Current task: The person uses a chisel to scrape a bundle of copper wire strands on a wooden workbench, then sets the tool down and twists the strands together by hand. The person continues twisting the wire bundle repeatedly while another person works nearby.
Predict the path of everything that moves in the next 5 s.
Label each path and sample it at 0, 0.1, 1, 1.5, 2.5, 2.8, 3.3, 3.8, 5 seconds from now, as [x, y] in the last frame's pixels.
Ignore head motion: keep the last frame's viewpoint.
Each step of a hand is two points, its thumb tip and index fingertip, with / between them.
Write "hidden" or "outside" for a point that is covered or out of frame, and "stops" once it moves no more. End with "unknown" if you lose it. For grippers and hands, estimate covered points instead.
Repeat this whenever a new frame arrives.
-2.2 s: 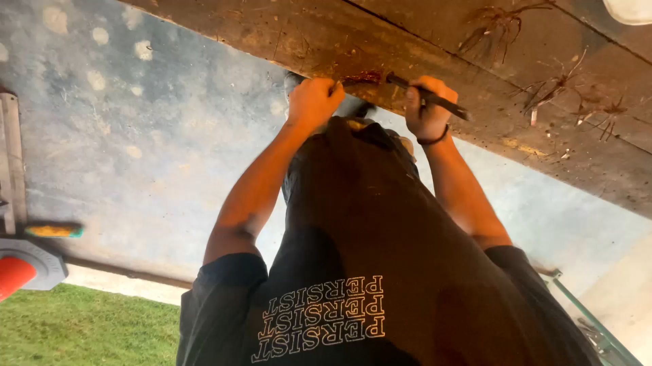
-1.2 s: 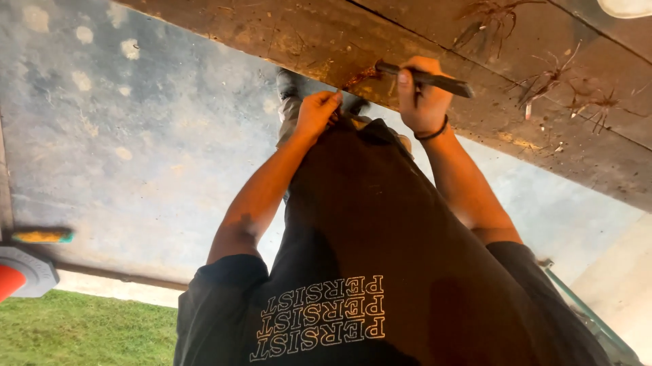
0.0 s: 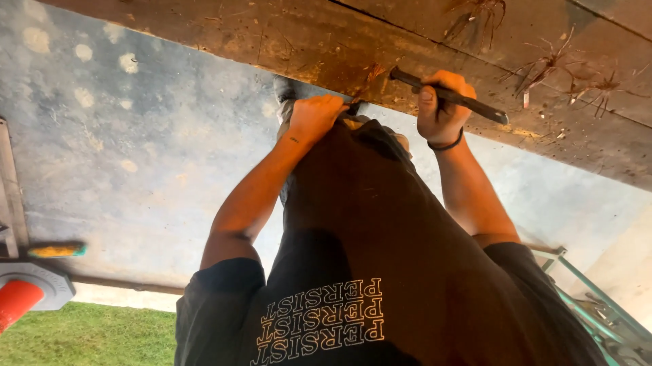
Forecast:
metal chisel: [448, 95] [423, 80] [398, 72] [400, 92] [393, 88] [412, 92] [399, 76] [384, 71] [397, 43]
bundle of copper wire strands: [362, 89] [362, 89] [361, 91] [364, 82] [349, 77] [350, 75] [354, 70] [356, 88] [362, 84]
left hand: [347, 106]/[331, 110] [348, 107]/[333, 109] [347, 104]/[334, 104] [351, 101]/[340, 102] [349, 96]/[349, 113] [343, 91]/[349, 110] [347, 90]/[350, 107] [349, 101]/[340, 108] [350, 105]/[333, 107]
right hand: [427, 89]/[427, 80] [406, 75]/[407, 70] [382, 70]/[384, 64] [379, 87]/[383, 81] [368, 81]/[372, 73] [380, 86]/[382, 79] [366, 73]/[367, 65] [360, 74]/[365, 68] [385, 53]/[389, 49]

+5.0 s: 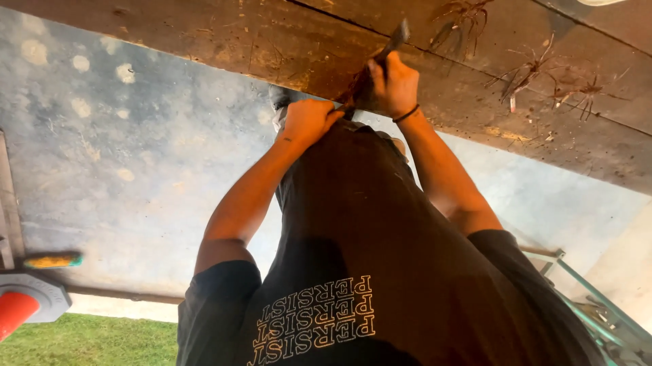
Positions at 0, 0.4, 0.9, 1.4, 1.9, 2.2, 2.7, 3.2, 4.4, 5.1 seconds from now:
metal chisel: [385, 53] [385, 14] outside stops
bundle of copper wire strands: [352, 93] [341, 87] [381, 84] [398, 139] [402, 190] [384, 204] [378, 184] [362, 156] [416, 163] [452, 176]
left hand: [341, 114]/[325, 116] [332, 113]/[325, 120] [358, 116]/[356, 125] [376, 153]/[359, 157] [383, 203]/[383, 190] [385, 196]/[389, 204] [384, 175]/[385, 185] [373, 133]/[374, 142] [366, 168]/[369, 162] [353, 166]/[356, 158]
right hand: [373, 62]/[377, 59] [380, 30]/[392, 28] [368, 89]/[359, 82] [392, 137]/[394, 132] [395, 195]/[394, 192] [380, 211]/[374, 218] [376, 187]/[367, 192] [361, 171]/[349, 175] [429, 164]/[413, 175] [446, 190]/[426, 195]

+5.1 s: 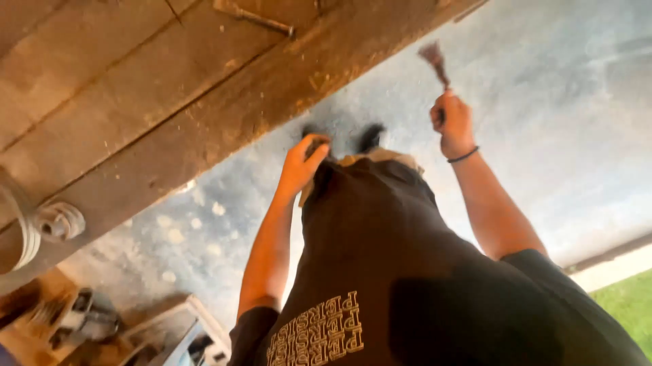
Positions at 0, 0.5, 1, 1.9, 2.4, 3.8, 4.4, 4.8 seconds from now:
bundle of copper wire strands: [440, 73] [389, 109] [364, 122] [351, 134] [602, 70] [335, 137] [331, 146] [361, 135]
left hand: [329, 148]/[331, 140] [336, 154]/[340, 145] [370, 125]/[372, 112] [341, 99]/[349, 100] [238, 95]/[242, 90] [343, 154]/[338, 132] [343, 155]/[358, 136] [375, 146]/[385, 111]
right hand: [448, 90]/[436, 110] [401, 125]/[392, 141] [375, 139]/[380, 141] [359, 141]/[364, 164] [542, 117]/[499, 120] [349, 158]/[352, 178] [349, 160]/[355, 156] [373, 148]/[374, 137]

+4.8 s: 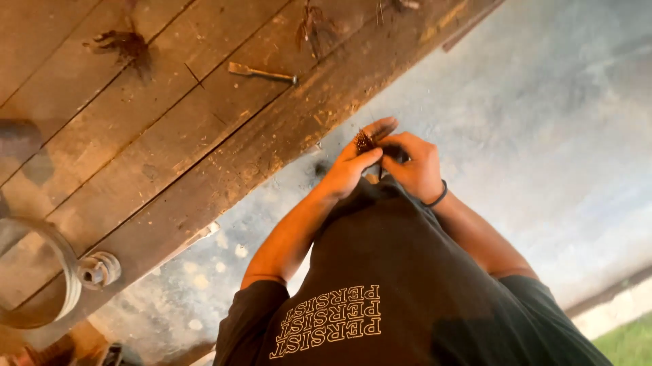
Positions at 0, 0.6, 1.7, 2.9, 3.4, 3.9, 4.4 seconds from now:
bundle of copper wire strands: [369, 144] [423, 124] [368, 69] [360, 84] [354, 90] [350, 94] [349, 94]
left hand: [383, 153]/[388, 121] [429, 128]/[427, 121] [375, 84]/[375, 72] [366, 97]/[368, 95] [365, 104]/[365, 102] [359, 107]/[360, 106] [357, 105]/[362, 105]
right hand: [381, 156]/[381, 145] [435, 127]/[437, 126] [379, 67]/[382, 71] [374, 82]/[376, 84] [370, 88]/[375, 94] [362, 92]/[368, 98] [364, 87]/[367, 96]

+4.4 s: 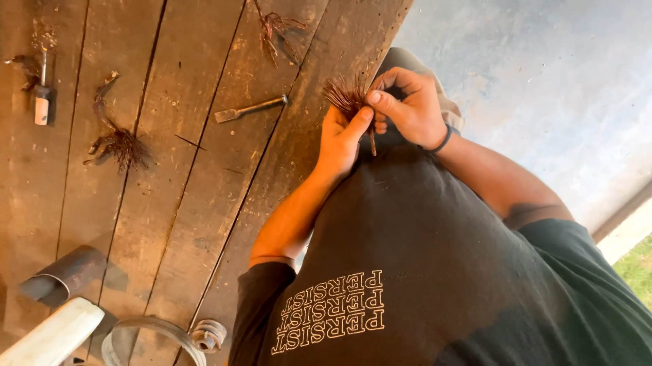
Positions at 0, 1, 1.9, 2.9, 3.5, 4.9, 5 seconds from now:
bundle of copper wire strands: [356, 105] [353, 92] [357, 95] [353, 94] [351, 100] stops
left hand: [369, 110]/[373, 104] [363, 94]/[375, 96] [371, 98]/[369, 93] [365, 95]/[368, 92] [369, 99]/[365, 100] [357, 96]/[360, 95] [357, 96]/[360, 95]
right hand: [371, 95]/[378, 99] [379, 79]/[384, 73] [390, 79]/[391, 77] [390, 81]/[390, 78] [366, 93]/[373, 88] [358, 96]/[365, 93] [360, 92]/[367, 91]

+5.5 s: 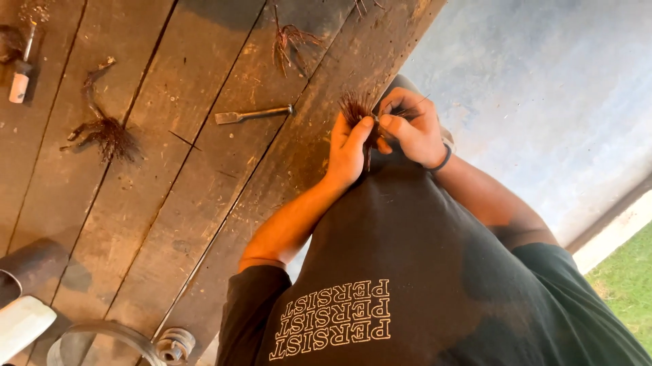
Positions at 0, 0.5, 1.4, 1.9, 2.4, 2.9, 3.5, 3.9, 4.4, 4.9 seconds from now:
bundle of copper wire strands: [362, 116] [356, 114] [366, 112] [354, 128] stops
left hand: [370, 120]/[371, 116] [364, 116]/[369, 108] [384, 117]/[379, 118] [371, 127]/[374, 126] [376, 126]/[376, 121] [373, 122]/[376, 121] [372, 122]/[372, 120] [377, 125]/[385, 139] stops
right hand: [380, 114]/[384, 115] [384, 111]/[383, 109] [394, 92]/[389, 100] [372, 131]/[378, 128] [385, 117]/[388, 119] [388, 116]/[389, 118] [389, 126]/[394, 120] [384, 119]/[386, 117] [383, 116]/[385, 117] [393, 123]/[391, 120]

